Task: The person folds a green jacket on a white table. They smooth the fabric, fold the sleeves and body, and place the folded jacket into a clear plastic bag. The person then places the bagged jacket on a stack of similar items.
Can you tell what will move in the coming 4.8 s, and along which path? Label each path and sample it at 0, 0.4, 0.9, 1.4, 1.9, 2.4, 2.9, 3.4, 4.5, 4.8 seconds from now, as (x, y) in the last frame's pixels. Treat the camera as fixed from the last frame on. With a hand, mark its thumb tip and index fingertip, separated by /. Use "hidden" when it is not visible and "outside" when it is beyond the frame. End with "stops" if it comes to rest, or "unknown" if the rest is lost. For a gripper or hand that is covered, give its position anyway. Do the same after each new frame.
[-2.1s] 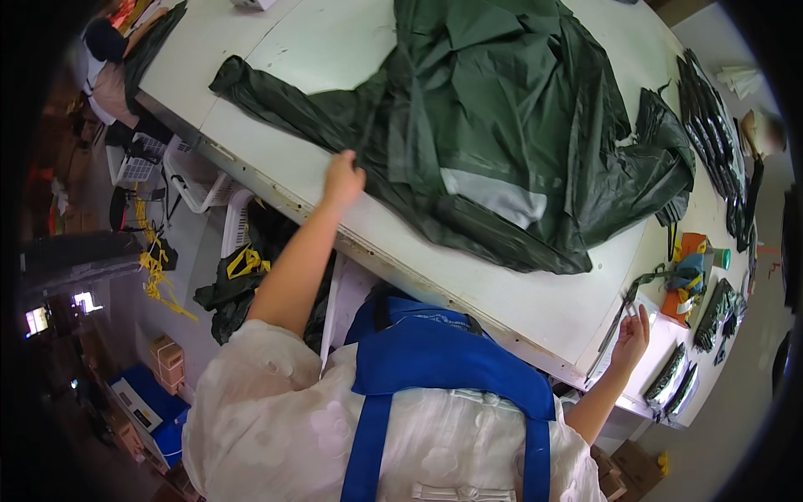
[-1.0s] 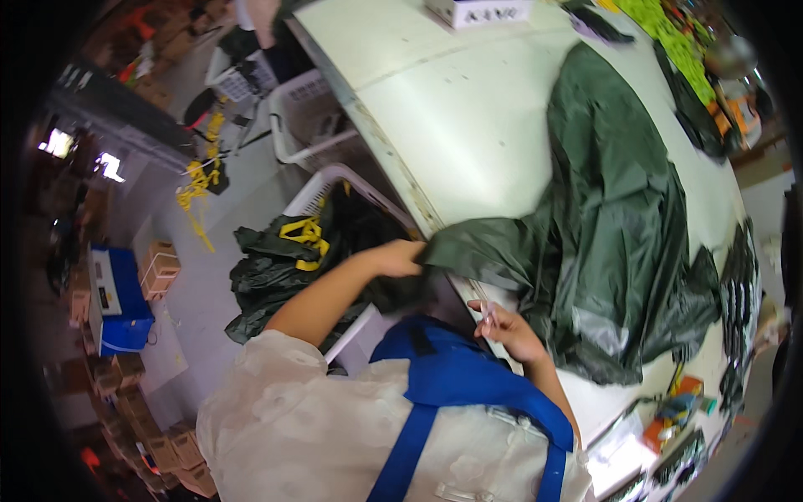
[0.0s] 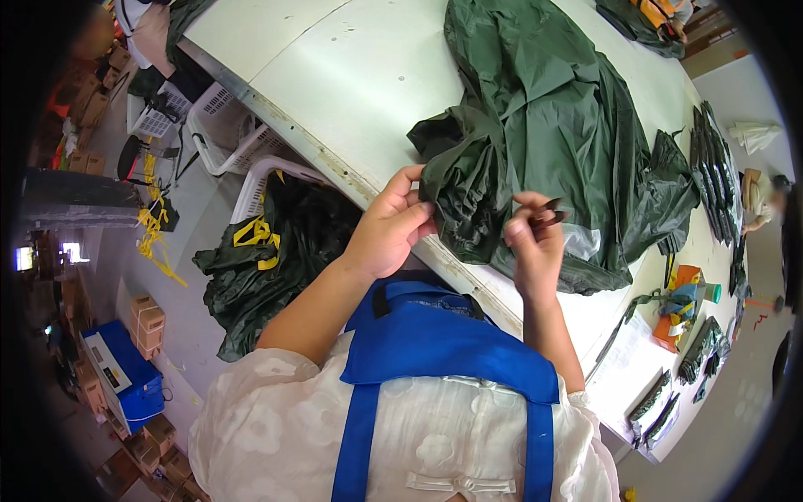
dark green rain jacket: (552, 144) (551, 143) (554, 145) (551, 151) (554, 153) (554, 155) (556, 155) (553, 149) (544, 123) (551, 136)
small metal thread snips: (547, 215) (567, 211) (577, 219) (499, 254) (525, 271) (496, 270) (550, 254) (516, 239) (485, 243) (496, 243)
left hand: (427, 205)/(440, 170) (429, 188)/(430, 158) (437, 254)/(429, 220) (453, 255)/(419, 207) (421, 217)/(431, 191) (417, 211)/(432, 194) (427, 216)/(449, 194) (414, 220)/(440, 194) (322, 179)/(325, 162) (228, 169)/(215, 142)
right hand: (506, 221)/(516, 198) (535, 205)/(535, 211) (543, 205)/(544, 217) (497, 222)/(518, 222) (492, 232)/(511, 198) (470, 262)/(481, 247) (497, 232)/(500, 229) (499, 256)/(519, 220) (475, 243)/(475, 235) (501, 247)/(496, 237)

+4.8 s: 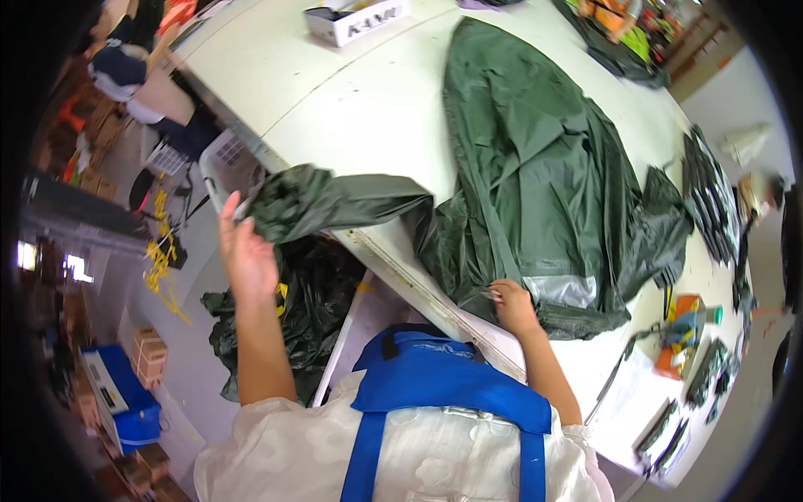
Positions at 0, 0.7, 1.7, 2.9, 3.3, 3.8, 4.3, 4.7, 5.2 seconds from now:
dark green rain jacket: (540, 195) (548, 204) (569, 242) (562, 255) (558, 257) (560, 262) (555, 260) stops
small metal thread snips: (493, 295) (644, 414) (662, 353) (580, 282) (560, 314) (549, 286) (565, 322) (552, 317) (538, 309)
left hand: (248, 221)/(236, 194) (449, 164)/(447, 172) (542, 161)/(554, 139) (525, 301)/(521, 302) (511, 306)/(507, 304) (520, 305)/(517, 302) (521, 304)/(516, 301) (525, 310)/(517, 313) (519, 304)/(517, 308)
right hand: (498, 299)/(493, 290) (635, 406)/(629, 404) (653, 357)/(661, 346) (584, 275)/(583, 268) (558, 319)/(562, 313) (545, 288)/(546, 291) (551, 322)/(551, 321) (545, 318)/(554, 317) (541, 320)/(550, 306)

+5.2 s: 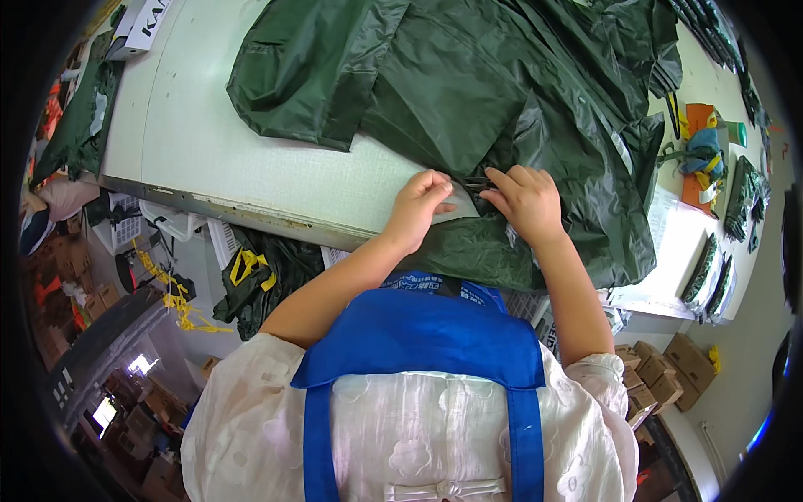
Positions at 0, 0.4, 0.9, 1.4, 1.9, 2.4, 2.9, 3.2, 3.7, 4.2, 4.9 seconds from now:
small metal thread snips: (477, 183) (463, 178) (491, 185) (528, 172) (522, 202) (513, 168) (490, 171) (480, 177) (485, 184) (472, 188) (473, 194)
left hand: (447, 186)/(448, 192) (446, 192)/(444, 199) (450, 160)/(451, 170) (448, 160)/(461, 164) (454, 166)/(460, 163) (442, 161)/(454, 148) (437, 163)/(453, 149) (438, 163)/(454, 148) (437, 164)/(457, 159) (443, 165)/(456, 156) (439, 171)/(452, 161)
right hand: (488, 196)/(492, 174) (472, 189)/(478, 170) (489, 197)/(498, 176) (506, 183)/(520, 169) (502, 210)/(521, 185) (508, 185)/(516, 159) (506, 183)/(496, 152) (501, 188)/(488, 158) (496, 193)/(488, 168) (497, 199)/(490, 172) (491, 207)/(488, 179)

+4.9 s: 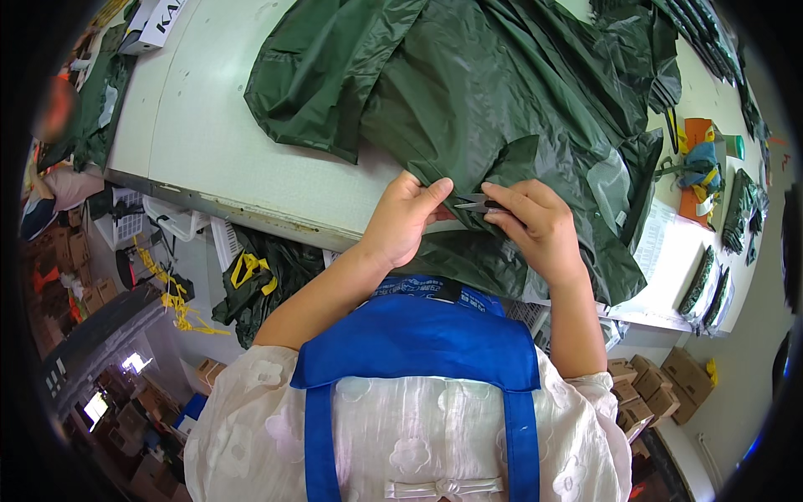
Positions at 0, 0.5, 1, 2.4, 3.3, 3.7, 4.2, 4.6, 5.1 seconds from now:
dark green rain jacket: (477, 115) (458, 116) (464, 101) (447, 104) (396, 116) (389, 136) (427, 110) (411, 107) (400, 140)
small metal thread snips: (478, 203) (522, 190) (490, 227) (492, 238) (572, 235) (568, 245) (525, 75) (544, 211) (519, 151)
left hand: (446, 180)/(458, 171) (432, 199)/(436, 191) (492, 191)/(491, 158) (340, 169)/(316, 126) (212, 161)/(217, 155) (171, 166)/(171, 157) (359, 57)/(362, 32) (340, 108)/(345, 99) (423, 133)/(405, 102)
right hand: (494, 216)/(493, 189) (497, 191)/(528, 160) (464, 221)/(475, 220) (485, 223)/(494, 204) (578, 245)/(578, 239) (579, 251)/(573, 237) (532, 83)/(534, 72) (554, 202)/(546, 185) (511, 152)/(513, 139)

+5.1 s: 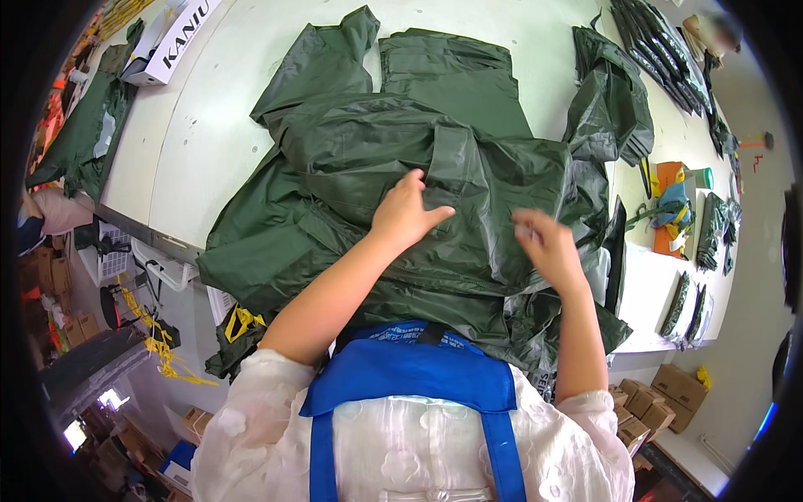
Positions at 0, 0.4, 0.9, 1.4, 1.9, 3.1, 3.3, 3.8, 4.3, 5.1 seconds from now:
dark green rain jacket: (420, 220) (416, 211) (424, 206) (413, 215) (400, 220) (425, 231) (414, 229) (419, 252) (407, 271) (391, 280)
small metal thread snips: (524, 231) (519, 224) (511, 213) (503, 206) (578, 265) (506, 251) (493, 248) (542, 305) (583, 288) (560, 331)
left hand: (439, 213)/(422, 182) (467, 245)/(474, 232) (469, 267)/(465, 224) (459, 259)/(470, 232) (290, 125)/(281, 134) (368, 136)/(359, 67) (450, 156)/(417, 105) (489, 226)/(465, 239) (427, 304)/(476, 289) (451, 327)/(477, 296)
right hand: (518, 233)/(519, 220) (486, 157)/(489, 155) (475, 215)/(484, 213) (482, 214)/(491, 187) (557, 272)/(561, 265) (578, 110)/(573, 107) (515, 245)/(501, 222) (554, 296)/(546, 289) (555, 299)/(547, 275) (521, 320)/(533, 303)

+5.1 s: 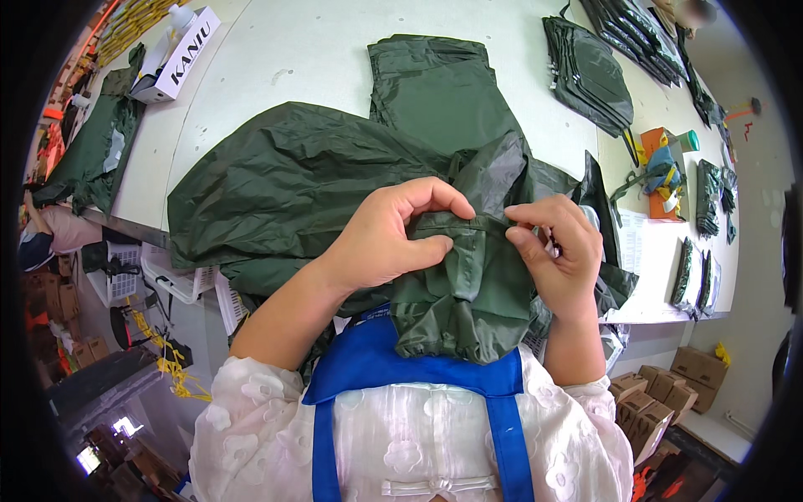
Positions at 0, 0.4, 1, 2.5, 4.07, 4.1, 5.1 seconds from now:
dark green rain jacket: (389, 207) (380, 209) (375, 200) (373, 213) (322, 205) (319, 207) (343, 168)
small metal thread snips: (548, 238) (539, 222) (494, 231) (454, 190) (308, 140) (305, 137) outside
left hand: (447, 248)/(466, 215) (459, 258)/(466, 216) (457, 246)/(460, 206) (265, 240)/(246, 251) (328, 158)/(327, 158) (330, 164)/(323, 163) (215, 253)/(211, 241)
right hand: (511, 238)/(515, 210) (503, 217)/(501, 209) (492, 247)/(501, 223) (452, 192)/(453, 180) (326, 135)/(302, 141) (323, 140)/(302, 145) outside

